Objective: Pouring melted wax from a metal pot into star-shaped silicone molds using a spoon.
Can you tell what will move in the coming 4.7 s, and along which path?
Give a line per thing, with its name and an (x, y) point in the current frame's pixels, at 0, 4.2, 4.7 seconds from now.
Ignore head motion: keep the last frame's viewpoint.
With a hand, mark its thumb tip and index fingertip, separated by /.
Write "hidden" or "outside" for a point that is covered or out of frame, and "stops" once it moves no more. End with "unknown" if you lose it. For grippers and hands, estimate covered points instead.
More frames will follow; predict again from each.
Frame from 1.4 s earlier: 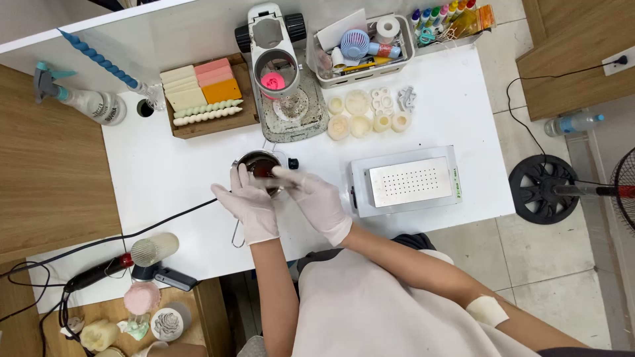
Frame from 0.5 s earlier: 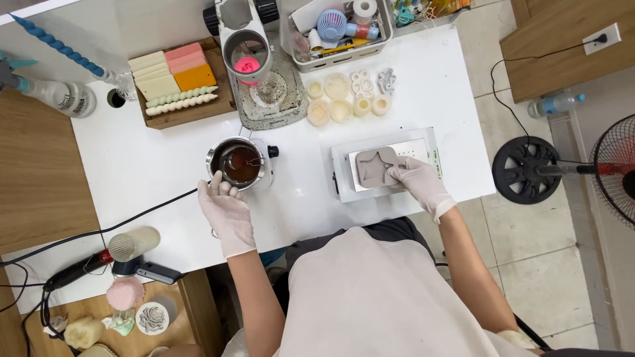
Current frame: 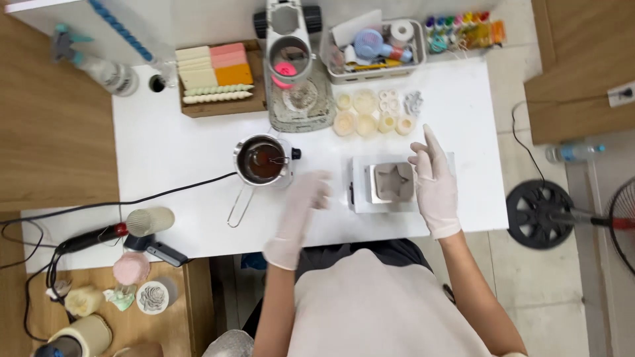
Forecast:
gray tag-shaped silicone mold: hidden outside (308, 128)
left hand: (315, 180)/(330, 179) outside (307, 157)/(296, 158)
right hand: (417, 155)/(429, 129) (403, 56)/(397, 62) (312, 122)/(304, 124)

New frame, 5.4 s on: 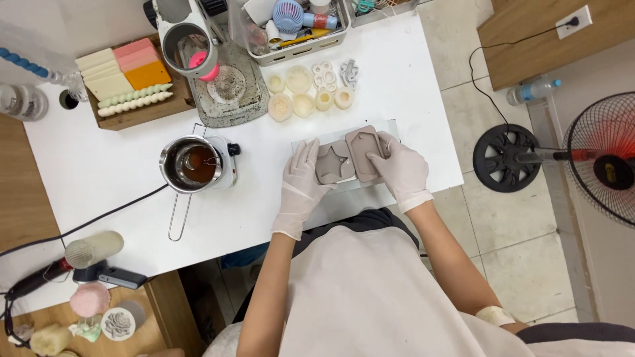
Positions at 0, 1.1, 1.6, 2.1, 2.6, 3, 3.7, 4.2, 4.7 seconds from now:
gray star-shaped silicone mold: (332, 163) (328, 176) stops
metal melting pot with wire handle: (192, 165) (192, 165) (166, 159) (163, 149) (169, 146) (170, 148) (188, 158) (178, 161) (179, 159)
small metal spoon: (208, 162) (208, 162) (203, 144) (183, 132) (181, 140) (182, 137) (182, 144) (184, 153) (173, 150)
left hand: (336, 189)/(316, 139) (185, 187)/(204, 197) (190, 187)/(211, 206) (188, 179)/(212, 197) (194, 176)/(211, 198) (194, 176)/(210, 200) (203, 190)/(224, 208) (195, 191)/(219, 207) (209, 191)/(215, 206)
right hand: (370, 156)/(379, 134) (256, 163)/(273, 158) (224, 142)/(233, 137) (208, 135)/(204, 123) (204, 139)/(201, 135) (207, 139)/(203, 137) (204, 146)/(196, 141) (214, 161)/(201, 155) (215, 151)/(199, 144)

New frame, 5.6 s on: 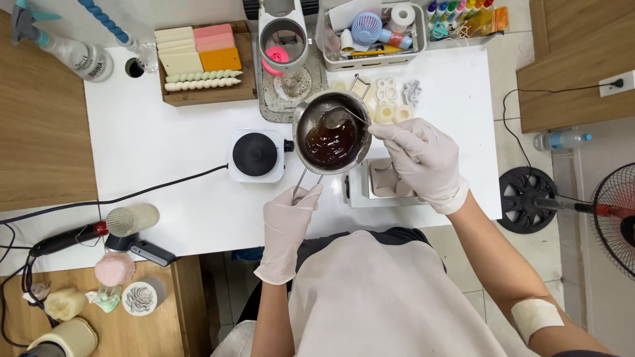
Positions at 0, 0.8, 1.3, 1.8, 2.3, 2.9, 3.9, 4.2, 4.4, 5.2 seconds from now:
metal melting pot with wire handle: (332, 132) (362, 134) (361, 135) (365, 137) (365, 138) (367, 138) (379, 138) (376, 141) (384, 143) (390, 152)
small metal spoon: (337, 118) (368, 126) (379, 115) (385, 119) (384, 122) (386, 123) (401, 126) (404, 138) (408, 137) (429, 150)
left hand: (319, 190)/(314, 205) (343, 194)/(335, 208) (342, 193)/(333, 208) (345, 194)/(336, 208) (345, 194)/(336, 207) (345, 195)/(336, 207) (362, 200)/(355, 211) (364, 201)/(355, 212) (367, 202)/(358, 213) (352, 203)/(339, 210)
right hand: (385, 138)/(374, 128) (409, 149)/(403, 135) (422, 155)/(417, 146) (424, 166)/(423, 154) (418, 175)/(416, 163) (423, 178)/(420, 169) (437, 167)/(432, 155) (441, 163)/(439, 154) (442, 163)/(441, 152) (484, 177)/(478, 168)

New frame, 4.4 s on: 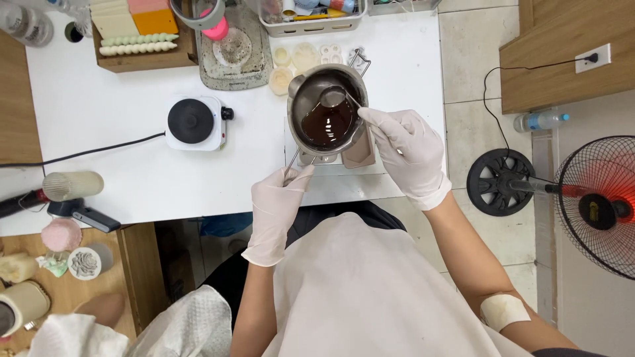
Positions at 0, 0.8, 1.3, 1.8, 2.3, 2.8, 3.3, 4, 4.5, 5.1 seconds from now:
small metal spoon: (334, 97) (355, 110) (356, 108) (362, 88) (335, 99) (330, 103) (341, 111) (340, 114) (339, 117) (341, 121)
left hand: (310, 172)/(304, 183) (293, 172)/(283, 180) (290, 170)/(282, 179) (301, 167)/(292, 180) (301, 168)/(294, 185) (305, 169)/(296, 185) stops
right hand: (373, 126)/(367, 112) (409, 138)/(402, 128) (409, 143)/(401, 136) (428, 140)/(407, 130) (384, 118)/(370, 115) (373, 111)/(364, 107) (381, 115)/(374, 111) (379, 117)/(371, 114) (378, 119)/(370, 116) (386, 115)/(379, 112)

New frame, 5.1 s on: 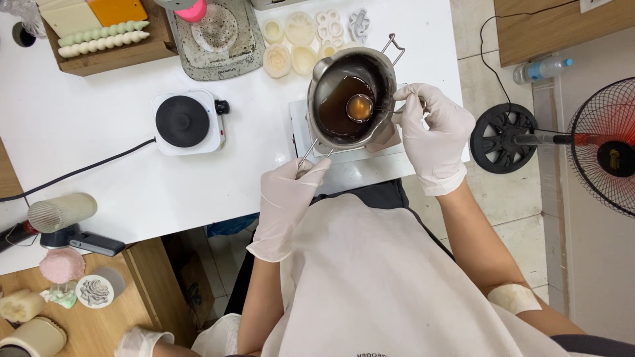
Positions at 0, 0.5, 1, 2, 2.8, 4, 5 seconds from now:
metal melting pot with wire handle: (351, 98) (356, 99) (346, 89) (330, 78) (336, 82) (364, 92) (363, 92)
small metal spoon: (360, 108) (371, 105) (389, 107) (393, 103) (397, 103) (364, 101) (369, 105)
left hand: (326, 164)/(317, 180) (330, 160)/(322, 175) (325, 147)/(317, 161) (314, 137)/(308, 153) (318, 140)/(311, 155) (336, 152)/(325, 167) (337, 153)/(327, 165)
right hand: (411, 95)/(402, 93) (424, 93)/(415, 91) (439, 100)/(431, 98) (423, 127)/(419, 121) (454, 111)/(444, 105) (401, 99)/(396, 94) (411, 94)/(404, 92)

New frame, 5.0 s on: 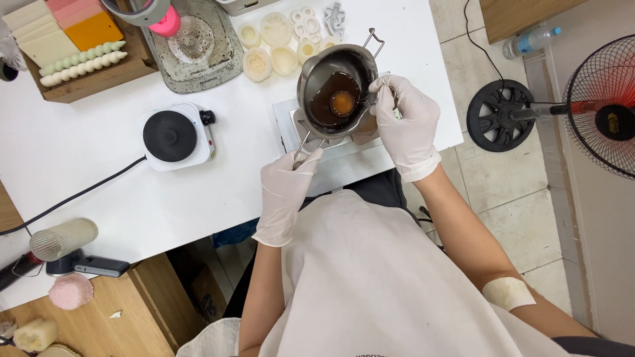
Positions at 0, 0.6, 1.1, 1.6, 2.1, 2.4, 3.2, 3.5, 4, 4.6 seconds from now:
metal melting pot with wire handle: (337, 90) (330, 90) (310, 83) (304, 83) (307, 82) (295, 83) (296, 97) (300, 97) (320, 89) (328, 87)
small metal spoon: (342, 103) (352, 104) (364, 117) (361, 109) (370, 106) (362, 106) (312, 92) (306, 85) (321, 99) (328, 101)
left hand: (319, 154)/(312, 167) (313, 150)/(306, 164) (300, 143)/(296, 156) (295, 143)/(290, 158) (296, 142)/(292, 157) (297, 147)/(295, 162) (307, 160)/(306, 173) (311, 162)/(311, 176) (323, 158)/(320, 173) (330, 156)/(326, 172)
right hand: (383, 87)/(376, 85) (399, 91)/(391, 88) (406, 105)/(400, 102) (396, 117)/(391, 111) (397, 134)/(389, 128) (407, 108)/(400, 102) (355, 68)/(346, 66) (347, 65)/(337, 65) (358, 78)/(350, 79) (362, 80)/(354, 79)

